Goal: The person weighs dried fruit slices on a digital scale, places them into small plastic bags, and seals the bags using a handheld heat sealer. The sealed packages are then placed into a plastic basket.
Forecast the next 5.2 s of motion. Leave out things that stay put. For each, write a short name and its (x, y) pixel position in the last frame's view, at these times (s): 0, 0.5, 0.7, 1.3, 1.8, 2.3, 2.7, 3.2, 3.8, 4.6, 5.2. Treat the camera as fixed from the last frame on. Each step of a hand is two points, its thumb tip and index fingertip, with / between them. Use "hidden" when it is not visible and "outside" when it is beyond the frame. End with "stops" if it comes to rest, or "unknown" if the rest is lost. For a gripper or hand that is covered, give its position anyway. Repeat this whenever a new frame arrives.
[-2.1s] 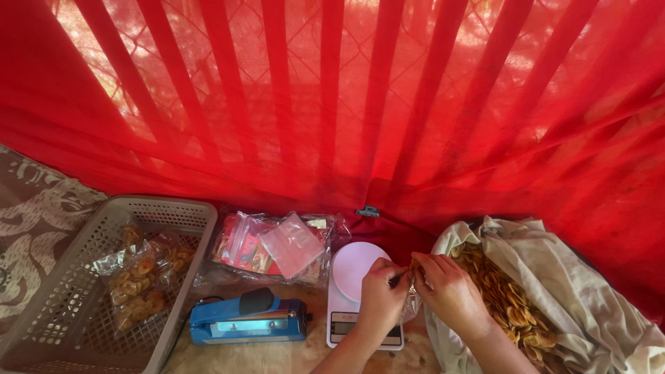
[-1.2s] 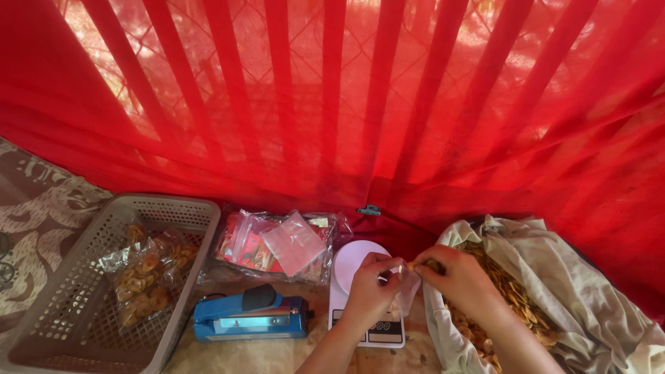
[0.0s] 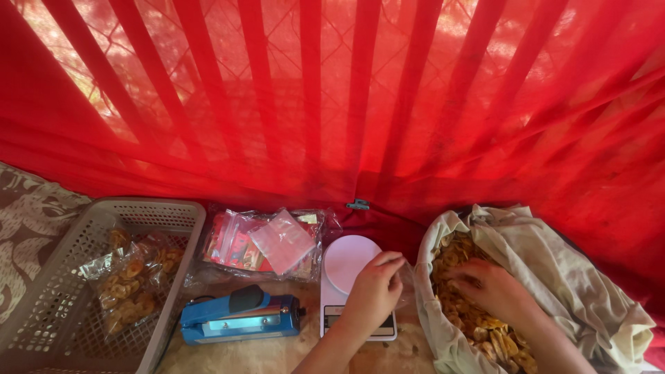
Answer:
small clear plastic bag: (403, 283) (410, 282) (416, 285) (399, 273) (410, 277) (408, 273) (407, 275) (408, 276) (397, 274) (403, 283) (396, 282)
left hand: (396, 278)/(403, 260) (400, 282)/(404, 266) (412, 285)/(417, 268) (395, 267)/(393, 244) (416, 288)/(410, 260) (409, 282)/(405, 257) (410, 285)/(403, 259) (409, 287)/(405, 260) (398, 279)/(391, 255) (403, 292)/(395, 267) (393, 285)/(386, 259)
right hand: (454, 285)/(448, 273) (459, 273)/(457, 271) (425, 272)/(431, 271) (468, 300)/(472, 291) (462, 268)/(463, 265) (430, 266)/(427, 260) (449, 281)/(443, 275) (435, 266)/(433, 259) (472, 309)/(473, 300) (421, 276)/(417, 265) (457, 308)/(447, 286)

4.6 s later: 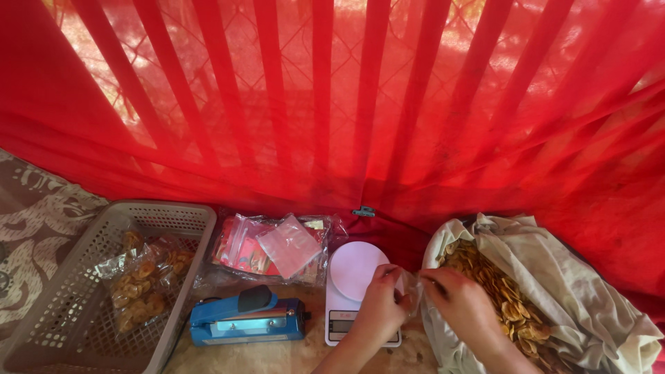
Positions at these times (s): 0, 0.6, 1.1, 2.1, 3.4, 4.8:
right hand: (427, 284)/(423, 273) (463, 319)/(454, 295) (481, 275)/(463, 277) (481, 287)/(466, 280) (449, 288)/(448, 283) (417, 280)/(429, 280)

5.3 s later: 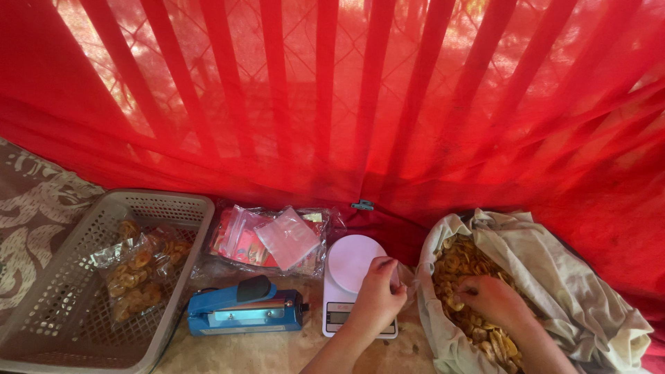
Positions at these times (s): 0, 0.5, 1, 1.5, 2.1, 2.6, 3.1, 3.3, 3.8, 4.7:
small clear plastic bag: (405, 280) (407, 286) (399, 278) (401, 279) (407, 281) (408, 286) (412, 292) (416, 293) (412, 291) (417, 298)
left hand: (402, 288)/(396, 262) (408, 293)/(408, 267) (393, 280)/(388, 255) (395, 284)/(390, 257) (403, 291)/(398, 265) (407, 297)/(403, 270) (413, 308)/(412, 280) (418, 310)/(416, 284) (413, 305)/(409, 276) (416, 306)/(410, 276)
right hand: (458, 296)/(457, 294) (412, 282)/(416, 277) (458, 326)/(449, 304) (476, 282)/(467, 271) (474, 284)/(469, 274) (465, 303)/(458, 287) (457, 297)/(451, 282) (456, 290)/(443, 283) (461, 288)/(449, 278) (428, 289)/(421, 273)

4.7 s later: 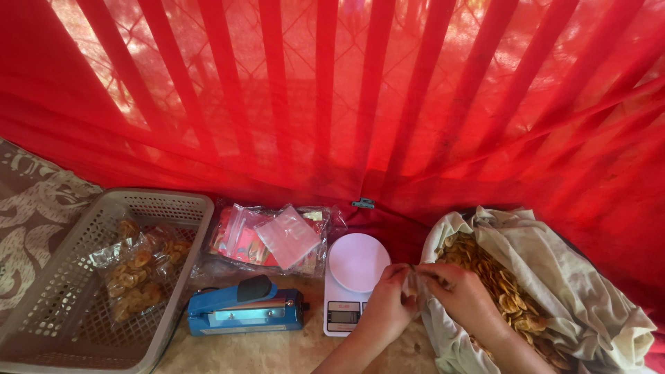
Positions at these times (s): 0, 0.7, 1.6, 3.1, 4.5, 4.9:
small clear plastic bag: (415, 291) (401, 278) (413, 283) (405, 281) stops
left hand: (413, 299)/(408, 269) (396, 282)/(391, 256) (412, 293)/(406, 264) (405, 289)/(399, 261) (398, 286)/(394, 259) (405, 289)/(400, 261)
right hand: (426, 282)/(419, 266) (468, 282)/(465, 275) (425, 278)/(425, 270) (461, 276)/(458, 266) (460, 268)/(461, 264) (460, 259)/(448, 254)

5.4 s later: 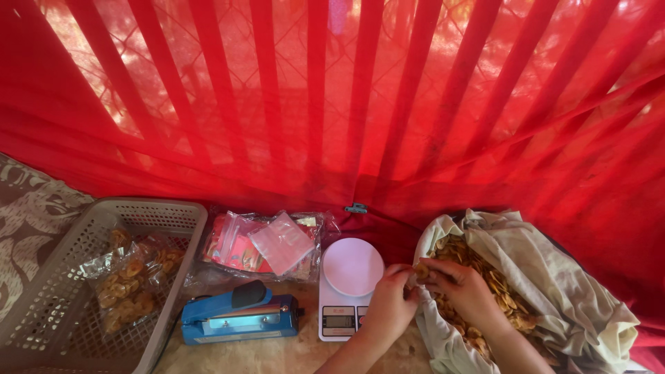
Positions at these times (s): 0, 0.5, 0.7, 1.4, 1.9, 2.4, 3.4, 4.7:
small clear plastic bag: (414, 285) (412, 287) (416, 289) (418, 291) (388, 276) (371, 272) (359, 271) (378, 265)
left hand: (417, 292)/(415, 273) (419, 289)/(421, 275) (419, 290)/(423, 276) (419, 289)/(421, 282) (390, 280)/(395, 266) (359, 264)/(366, 251) (353, 252)/(355, 241) (367, 252)/(368, 245)
right hand: (433, 274)/(420, 261) (422, 286)/(416, 266) (426, 286)/(421, 268) (436, 286)/(426, 267) (404, 277)/(401, 274) (387, 263)/(383, 256) (374, 281)/(377, 274) (443, 301)/(442, 291)

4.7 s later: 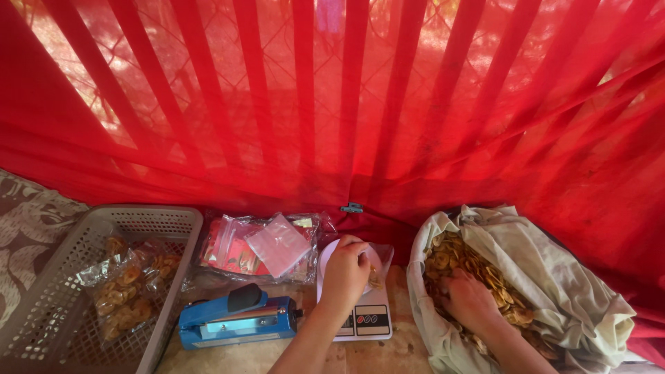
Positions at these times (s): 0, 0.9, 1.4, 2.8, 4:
small clear plastic bag: (377, 266) (368, 267) (376, 262) (343, 258) (344, 258)
left hand: (365, 253)/(366, 246) (361, 257)/(362, 243) (364, 258)/(367, 243) (331, 273)/(334, 261) (352, 288)/(352, 274)
right hand: (443, 299)/(443, 289) (410, 246)/(407, 241) (430, 274)/(435, 272) (424, 253)/(418, 242) (441, 266)/(444, 266)

